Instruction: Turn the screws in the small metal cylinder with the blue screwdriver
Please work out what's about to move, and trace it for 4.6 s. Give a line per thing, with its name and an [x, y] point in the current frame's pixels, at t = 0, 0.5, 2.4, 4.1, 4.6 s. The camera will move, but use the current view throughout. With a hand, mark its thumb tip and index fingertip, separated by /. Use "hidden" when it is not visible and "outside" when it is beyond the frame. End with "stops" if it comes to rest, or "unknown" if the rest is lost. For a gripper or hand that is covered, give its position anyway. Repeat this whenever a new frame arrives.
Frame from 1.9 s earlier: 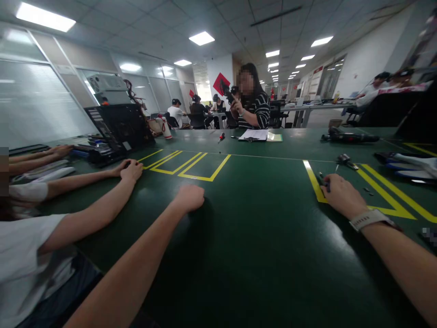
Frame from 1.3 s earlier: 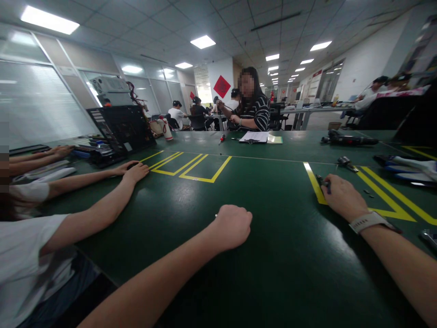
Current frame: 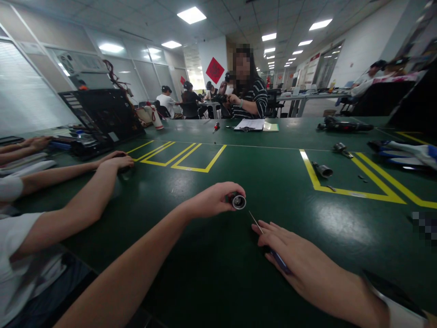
blue-handled screwdriver: [274, 254] [321, 229] hidden hidden [321, 230]
small metal cylinder with shaft: [237, 200] [257, 194] [268, 228] [269, 231] [259, 210]
left hand: [236, 209]/[245, 199] [262, 208]/[261, 189] [274, 228]/[271, 218] [276, 231]/[274, 221] [264, 211]/[262, 202]
right hand: [272, 261]/[257, 252] [301, 218]/[294, 236] unknown

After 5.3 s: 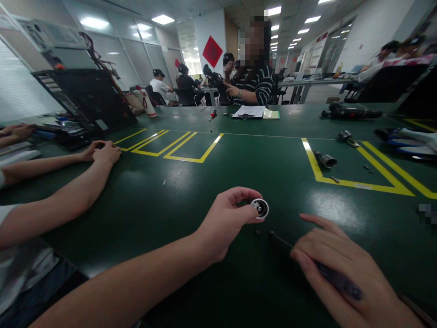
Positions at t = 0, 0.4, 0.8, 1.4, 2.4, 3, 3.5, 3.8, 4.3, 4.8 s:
blue-handled screwdriver: [324, 272] [308, 257] [308, 260] [312, 258] [330, 265] [335, 278] [336, 288] [335, 291] [336, 276] [323, 212]
small metal cylinder with shaft: [259, 209] [265, 218] [267, 225] [262, 220] [258, 201] [268, 219] [266, 224] [266, 225] [262, 211] [242, 178]
left hand: [264, 211]/[263, 199] [270, 220]/[273, 206] [272, 225]/[278, 213] [266, 218]/[271, 205] [262, 206]/[264, 192] [270, 222]/[279, 210] [267, 222]/[282, 216] [267, 223]/[281, 216] [269, 218]/[273, 201] [245, 184]/[248, 173]
right hand: [305, 257]/[299, 265] [323, 275]/[303, 273] [316, 267]/[298, 269] [321, 271]/[304, 269] [308, 255]/[306, 270] [313, 271]/[296, 259] [315, 274]/[295, 266] [310, 272]/[293, 266] [315, 271]/[298, 254] [297, 207]/[289, 206]

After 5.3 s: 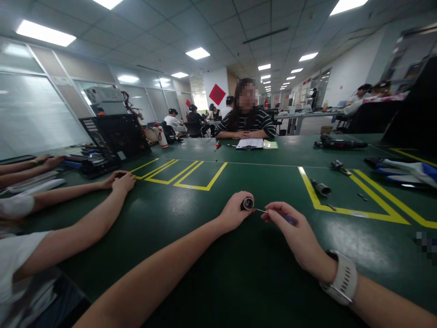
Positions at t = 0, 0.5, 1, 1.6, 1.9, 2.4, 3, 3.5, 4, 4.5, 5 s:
blue-handled screwdriver: [281, 216] [271, 214] [272, 217] [270, 215] [270, 216] [269, 215] [269, 214] [268, 215] [269, 216] [278, 218] [282, 219]
left hand: [254, 211]/[253, 203] [255, 211]/[253, 207] [251, 212]/[254, 210] [255, 214]/[255, 210] [252, 213]/[255, 211] [255, 214]/[254, 209] [255, 215]/[255, 212] [252, 214]/[254, 212] [250, 212]/[253, 210] [250, 212]/[252, 207] [252, 217]/[256, 213]
right hand: [268, 210]/[264, 210] [269, 211]/[265, 214] [267, 214]/[264, 217] [272, 211]/[269, 213] [270, 213]/[266, 216] [271, 211]/[268, 213] [272, 211]/[269, 213] [269, 213]/[267, 215] stops

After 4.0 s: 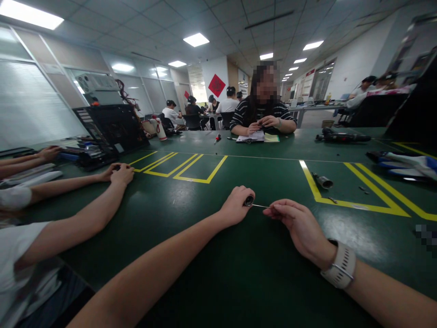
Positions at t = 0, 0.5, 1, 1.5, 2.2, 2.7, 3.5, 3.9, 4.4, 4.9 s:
blue-handled screwdriver: [270, 208] [279, 210] [283, 211] [288, 205] [278, 212] [271, 205] [276, 207] [281, 207] [283, 208] [280, 214]
right hand: [273, 205]/[271, 206] [275, 206]/[273, 209] [273, 205]/[270, 208] [286, 200]/[284, 203] [266, 209]/[264, 213] [274, 202]/[273, 204] [275, 204]/[275, 206] [277, 203]/[277, 205] [277, 204]/[275, 207] [270, 211]/[266, 215]

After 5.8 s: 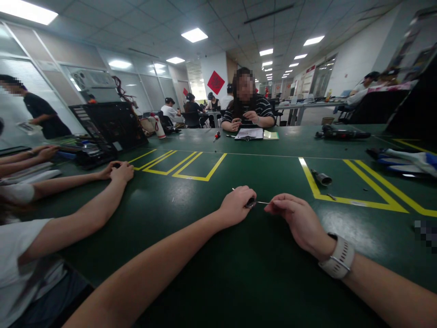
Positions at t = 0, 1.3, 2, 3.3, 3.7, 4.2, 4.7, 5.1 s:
blue-handled screwdriver: [272, 204] [271, 204] [282, 202] [248, 180] [279, 166] [309, 153] [335, 157] [337, 169]
small metal cylinder with shaft: [251, 201] [248, 200] [251, 201] [239, 182] [268, 167] [297, 152] [316, 154] [319, 155]
left hand: [253, 203]/[254, 203] [253, 203]/[253, 201] [253, 208]/[256, 201] [233, 180]/[236, 181] [236, 180]/[238, 183] [239, 181]/[241, 184] stops
right hand: [273, 201]/[271, 204] [276, 201]/[275, 203] [270, 197]/[267, 196] [248, 191]/[243, 190] unknown

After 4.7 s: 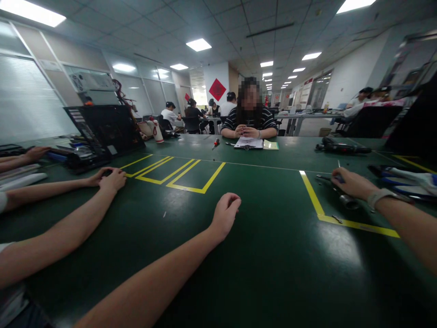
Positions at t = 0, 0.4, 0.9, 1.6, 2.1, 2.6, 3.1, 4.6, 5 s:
blue-handled screwdriver: [340, 174] [343, 189] [341, 202] [260, 223] [268, 215] [285, 218] [283, 219] [276, 237] [270, 247]
small metal cylinder with shaft: [328, 180] [339, 190] stops
dark metal cylinder housing: [348, 201] [348, 201] [335, 215] [244, 244] [238, 242] [238, 239] [238, 234] [234, 238] [233, 238]
left hand: [240, 199]/[241, 201] [240, 199]/[241, 201] [241, 201]/[243, 202] [252, 244]/[256, 219] [246, 234]/[252, 221] [245, 221]/[250, 210] [243, 223]/[247, 206] [244, 227]/[245, 207] [241, 224]/[245, 209]
right hand: [333, 177]/[334, 174] [334, 189]/[334, 189] [328, 202]/[328, 200] [256, 229]/[251, 221] [257, 216]/[255, 205] [270, 205]/[273, 229] [269, 206]/[273, 228] [258, 227]/[254, 237] [254, 239]/[249, 247]

